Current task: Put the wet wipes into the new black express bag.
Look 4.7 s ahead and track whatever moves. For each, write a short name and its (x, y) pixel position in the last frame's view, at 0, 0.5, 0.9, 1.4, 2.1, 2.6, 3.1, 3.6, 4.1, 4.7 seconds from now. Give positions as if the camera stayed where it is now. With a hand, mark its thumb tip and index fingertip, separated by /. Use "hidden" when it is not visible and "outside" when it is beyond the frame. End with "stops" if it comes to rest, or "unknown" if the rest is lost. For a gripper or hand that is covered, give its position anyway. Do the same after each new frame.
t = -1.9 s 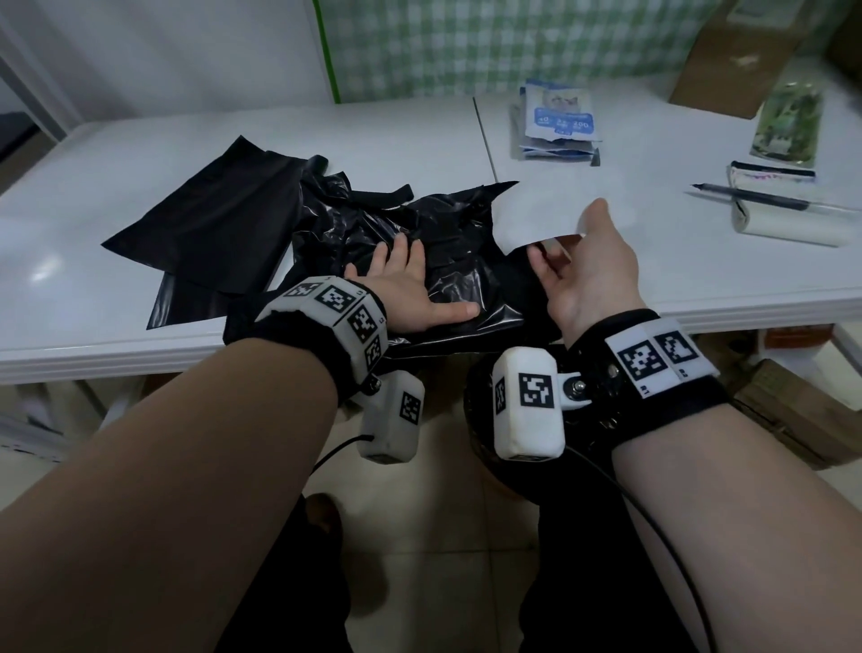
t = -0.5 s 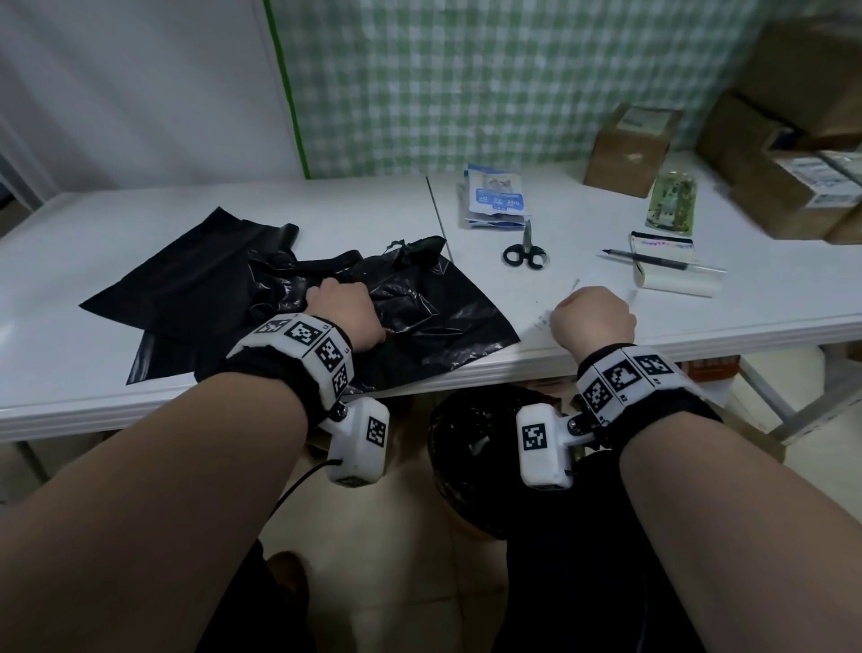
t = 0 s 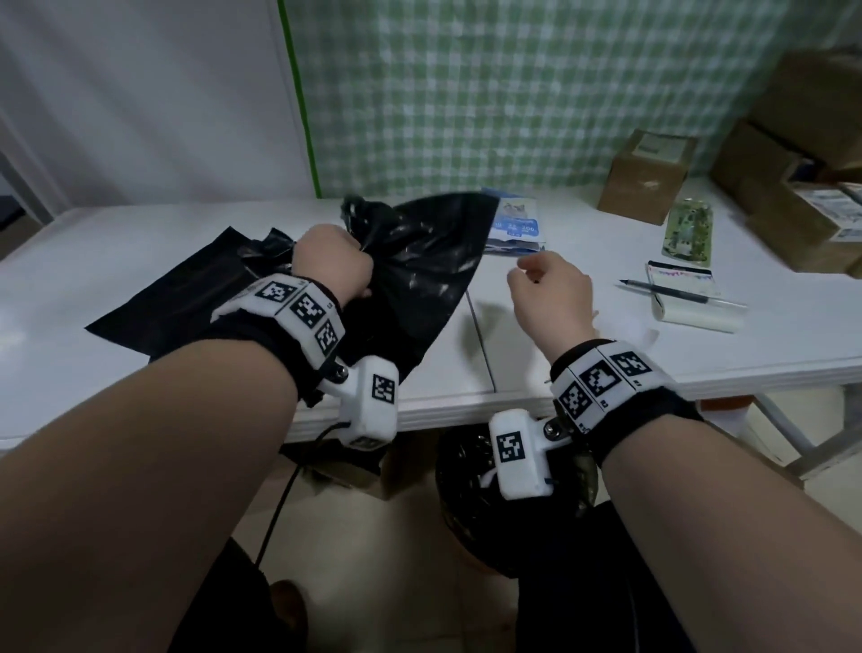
crumpled torn black express bag: (404, 269) (393, 146) (386, 181) (330, 218) stops
new black express bag: (182, 296) (182, 296) (182, 296) (210, 300) (336, 374) (341, 365) (367, 342) (366, 322) (350, 300) (363, 273)
left hand: (364, 263)/(374, 265) (385, 188)/(384, 175) (365, 214)/(363, 198) (264, 339)/(236, 341) (266, 364)/(255, 342) (267, 315)/(275, 316) (331, 342)/(334, 323) (336, 382)/(337, 379) (324, 351)/(339, 332) (341, 304)/(364, 315)
right hand: (518, 272)/(515, 263) (432, 243)/(427, 235) (418, 286)/(410, 284) (394, 287)/(389, 289) (384, 368)/(368, 333) (352, 350)/(378, 321) (435, 335)/(433, 351) (440, 338)/(437, 343) (412, 255)/(379, 279) (335, 289)/(342, 307)

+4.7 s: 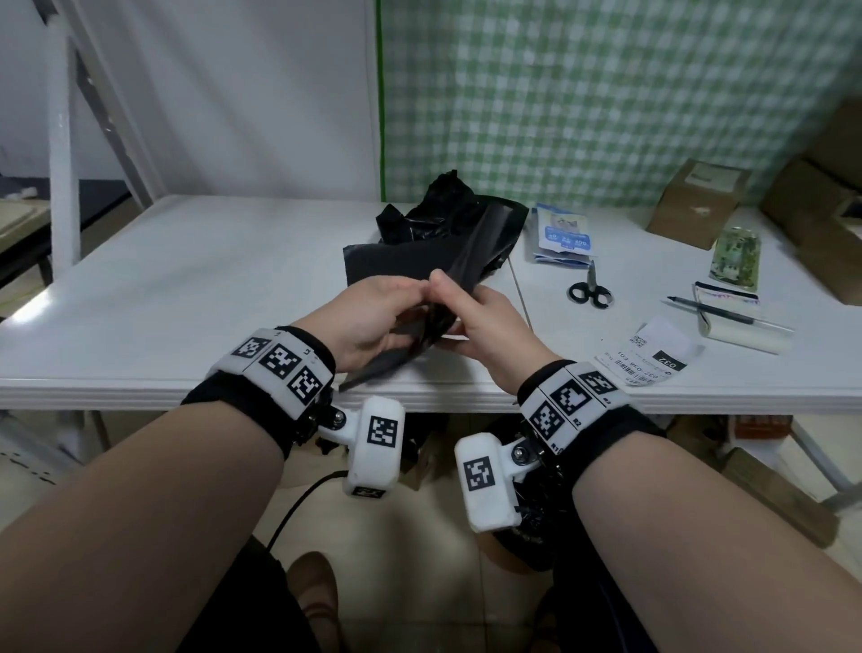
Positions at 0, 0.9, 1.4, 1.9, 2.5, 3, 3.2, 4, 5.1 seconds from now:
new black express bag: (434, 269) (443, 258) (429, 305) (428, 337) (443, 349) (444, 362) (440, 367) (439, 358) (437, 329)
left hand: (429, 291)/(451, 301) (417, 302)/(421, 307) (427, 342)/(429, 349) (339, 330)/(312, 325) (413, 318)/(412, 307) (429, 317)/(434, 282) (444, 328)/(461, 296) (416, 319)/(405, 303) (399, 317)/(419, 311)
right hand: (429, 276)/(427, 295) (471, 293)/(465, 294) (494, 312)/(509, 317) (516, 314)/(523, 293) (422, 287)/(427, 302) (436, 276)/(432, 301) (438, 309)/(438, 311) (434, 328)/(444, 320) (491, 322)/(480, 321)

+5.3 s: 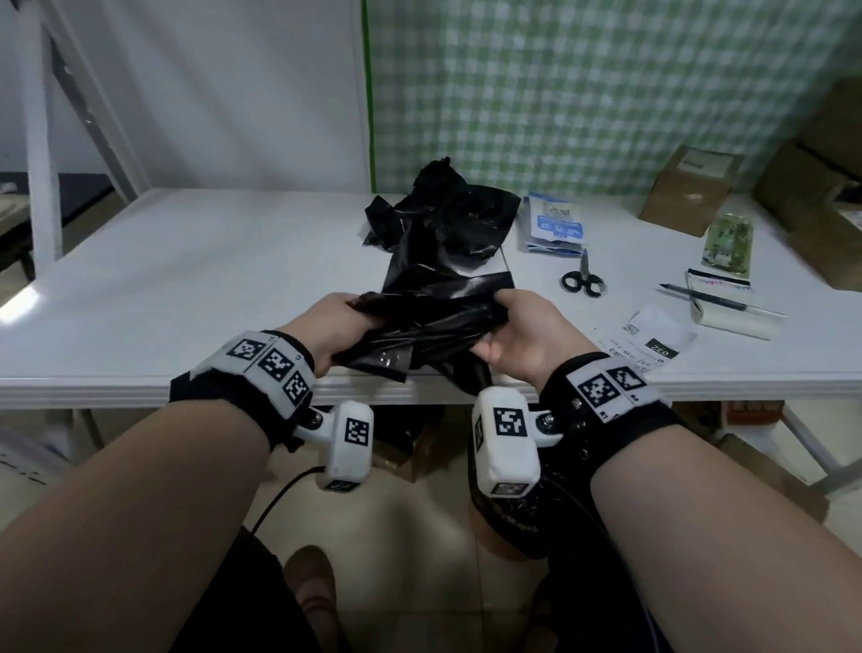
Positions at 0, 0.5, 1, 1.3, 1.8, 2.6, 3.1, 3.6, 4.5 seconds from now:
new black express bag: (428, 316) (412, 318) (441, 328) (433, 338) (461, 330) (433, 288) (434, 309) stops
left hand: (397, 324)/(401, 323) (372, 282)/(387, 293) (402, 314)/(379, 239) (423, 297)/(422, 281) (416, 321)/(447, 283) (396, 285)/(388, 255) (485, 178)/(482, 187) (511, 223)/(509, 229) (511, 217)/(508, 222)
right hand: (488, 298)/(461, 293) (471, 313)/(464, 310) (482, 281)/(476, 289) (434, 305)/(449, 275) (531, 313)/(530, 308) (477, 279)/(467, 264) (540, 204)/(546, 201) (546, 212)/(570, 216) (528, 220)/(547, 221)

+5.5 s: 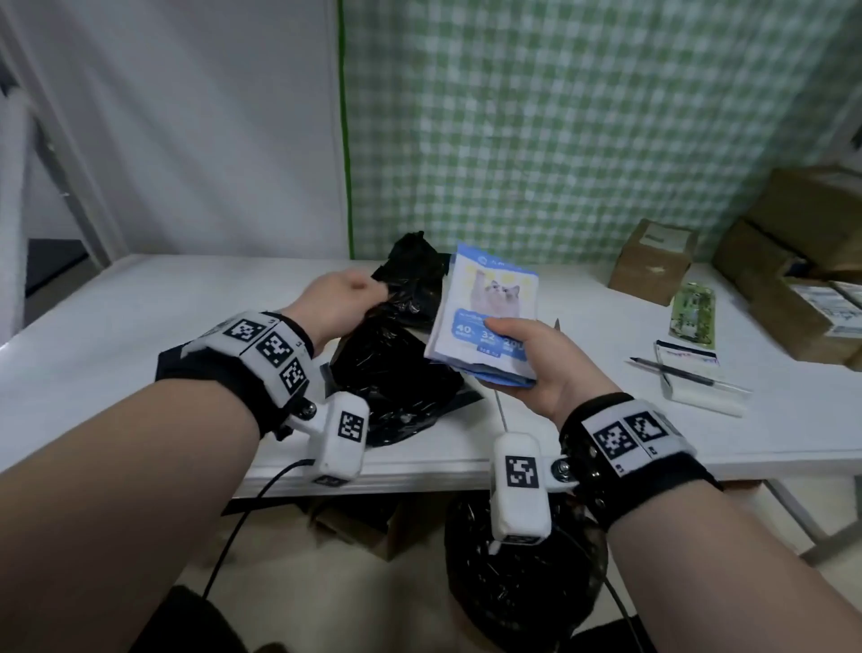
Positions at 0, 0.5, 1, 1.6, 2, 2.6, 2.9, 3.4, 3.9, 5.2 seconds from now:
new black express bag: (393, 380) (368, 377) (373, 385) (387, 370) (421, 351) (414, 350) (422, 352) (397, 350) (413, 344) (397, 410)
blue and white wet wipe packs: (486, 316) (426, 403) (426, 404) (418, 392) (424, 393) (414, 393) (433, 378) (466, 354) (475, 361) hidden
left hand: (391, 284)/(394, 302) (357, 390)/(365, 349) (367, 388)/(405, 343) (355, 394)/(368, 367) (386, 410)/(379, 397) (384, 411)/(389, 397) (363, 357)/(356, 378) (338, 335)/(351, 344) (365, 355)/(382, 387) (349, 432)/(365, 389)
right hand: (483, 323)/(480, 318) (425, 408)/(421, 404) (419, 404)/(417, 411) (421, 386)/(414, 389) (417, 375)/(415, 368) (406, 379)/(396, 359) (401, 372)/(392, 354) (397, 364)/(387, 366) (397, 362)/(378, 360) (479, 386)/(478, 385)

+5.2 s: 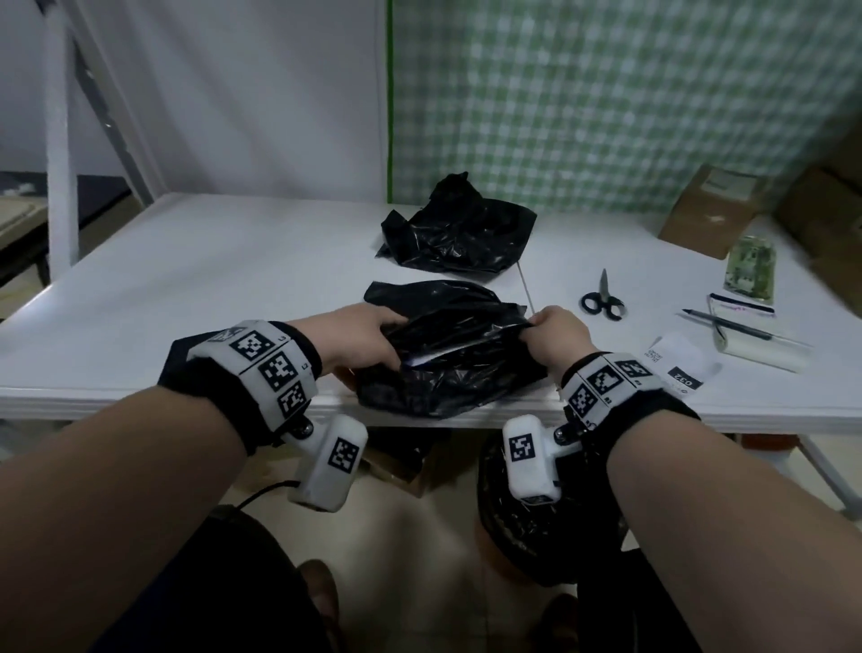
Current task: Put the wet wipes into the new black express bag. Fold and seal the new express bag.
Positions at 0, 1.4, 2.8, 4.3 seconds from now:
new black express bag: (444, 350) (447, 158) (441, 343) (436, 348)
left hand: (403, 366)/(415, 327) (335, 42)/(329, 14) (392, 273)/(398, 272) (395, 388)/(427, 359)
right hand: (527, 331)/(525, 330) (574, 59)/(562, 27) (527, 277)/(526, 285) (486, 379)/(465, 358)

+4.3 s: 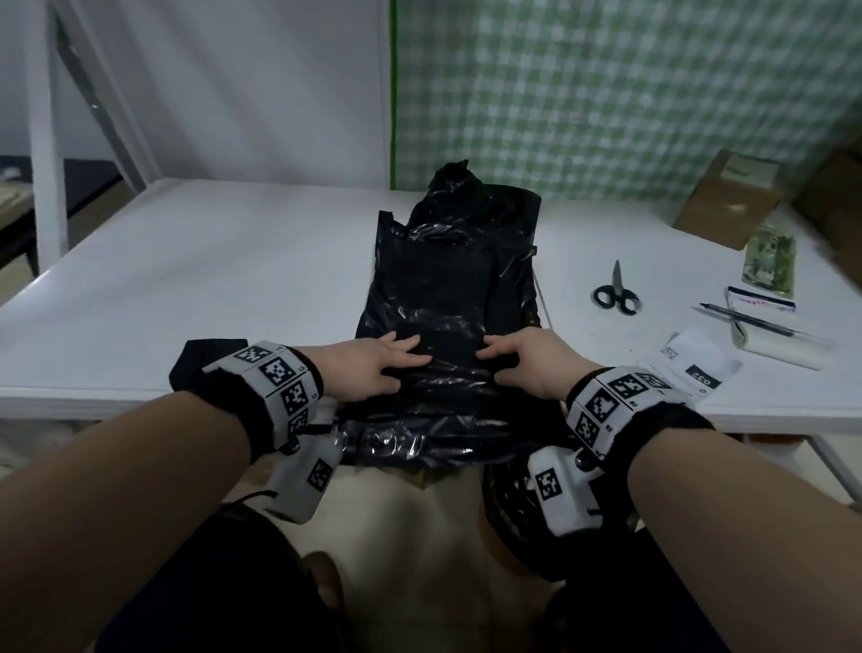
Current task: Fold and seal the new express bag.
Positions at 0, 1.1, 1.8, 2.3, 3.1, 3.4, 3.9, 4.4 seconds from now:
new black express bag: (444, 343) (453, 360) (441, 366) (441, 367) (462, 353) (467, 349) (468, 365) (449, 364)
thin clear adhesive backing strip: hidden hidden hidden hidden (485, 426) (577, 416) hidden hidden
left hand: (401, 384)/(434, 354) (353, 410)/(355, 403) (332, 418)/(334, 401) (328, 419)/(336, 401) (419, 395)/(372, 391) (421, 407)/(378, 392) (392, 423)/(375, 401) (319, 426)/(370, 361)
right hand: (496, 375)/(474, 352) (392, 442)/(394, 428) (331, 444)/(337, 428) (338, 433)/(343, 436) (491, 424)/(518, 423) (581, 402)/(594, 426) (642, 373)/(624, 375) (561, 411)/(528, 353)

